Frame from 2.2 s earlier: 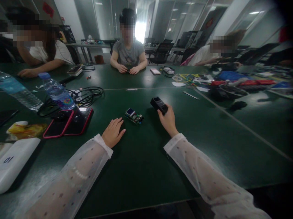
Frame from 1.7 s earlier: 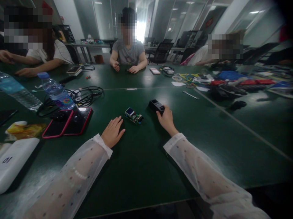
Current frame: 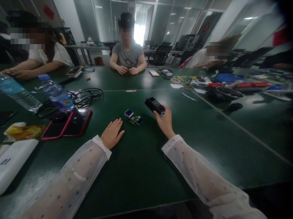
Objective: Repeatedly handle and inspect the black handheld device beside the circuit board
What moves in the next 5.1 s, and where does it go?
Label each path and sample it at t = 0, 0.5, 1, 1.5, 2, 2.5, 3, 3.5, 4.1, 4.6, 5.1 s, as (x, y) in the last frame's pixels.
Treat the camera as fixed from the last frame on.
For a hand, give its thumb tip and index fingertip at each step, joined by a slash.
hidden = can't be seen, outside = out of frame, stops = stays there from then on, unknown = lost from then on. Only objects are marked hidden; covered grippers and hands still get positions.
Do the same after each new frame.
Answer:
black handheld device casing: (155, 106) (136, 114) (132, 119) (129, 125) (130, 125) (129, 125) (130, 124) (131, 125) (133, 121) stops
left hand: (124, 131)/(123, 122) (124, 131)/(123, 122) (124, 130)/(121, 118) (120, 124)/(119, 117) (120, 124)/(120, 117) (120, 123)/(120, 118) (123, 127)/(121, 114) (122, 126)/(125, 119) (121, 126)/(125, 117) (120, 126)/(125, 118) (123, 130)/(125, 118)
right hand: (155, 112)/(161, 105) (139, 121)/(143, 111) (136, 126)/(137, 116) (135, 130)/(134, 120) (138, 128)/(135, 120) (138, 127)/(135, 119) (137, 125)/(135, 118) (137, 125)/(137, 120) (138, 122)/(139, 119) (139, 120)/(140, 119) (136, 127)/(136, 113)

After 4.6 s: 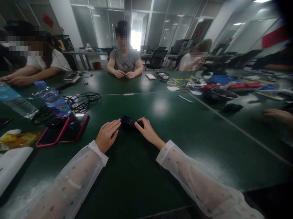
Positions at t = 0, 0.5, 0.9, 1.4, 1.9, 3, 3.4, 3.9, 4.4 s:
black handheld device casing: (131, 123) (130, 122) (132, 119) (151, 109) (150, 112) (149, 112) (150, 112) (150, 112) (133, 116)
right hand: (136, 124)/(137, 123) (133, 131)/(133, 117) (134, 127)/(137, 114) (152, 115)/(156, 106) (152, 117)/(154, 108) (151, 117)/(154, 108) (151, 117)/(154, 108) (151, 116)/(155, 108) (137, 124)/(139, 110)

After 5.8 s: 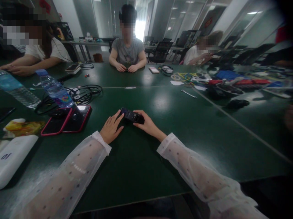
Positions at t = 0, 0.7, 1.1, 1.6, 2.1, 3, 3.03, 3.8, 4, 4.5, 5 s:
black handheld device casing: (131, 116) (132, 115) (133, 113) (133, 114) (132, 116) (159, 102) (159, 102) (155, 105) (155, 105) (155, 105) (154, 103)
right hand: (135, 124)/(134, 112) (136, 123)/(135, 111) (136, 120)/(136, 111) (136, 120)/(136, 113) (135, 123)/(136, 112) (160, 107)/(166, 101) (159, 107)/(165, 101) (156, 110)/(160, 103) (156, 111)/(160, 103) (155, 110)/(162, 102) (155, 108)/(160, 101)

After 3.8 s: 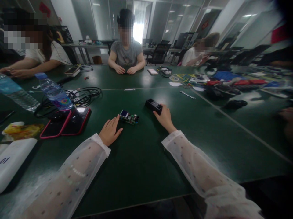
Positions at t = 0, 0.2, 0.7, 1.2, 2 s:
black handheld device casing: (154, 106) (154, 106) (154, 106) (152, 104) (129, 117)
right hand: (155, 112)/(159, 104) (155, 112)/(159, 104) (154, 111)/(161, 104) (154, 109)/(159, 102) (133, 124)/(133, 113)

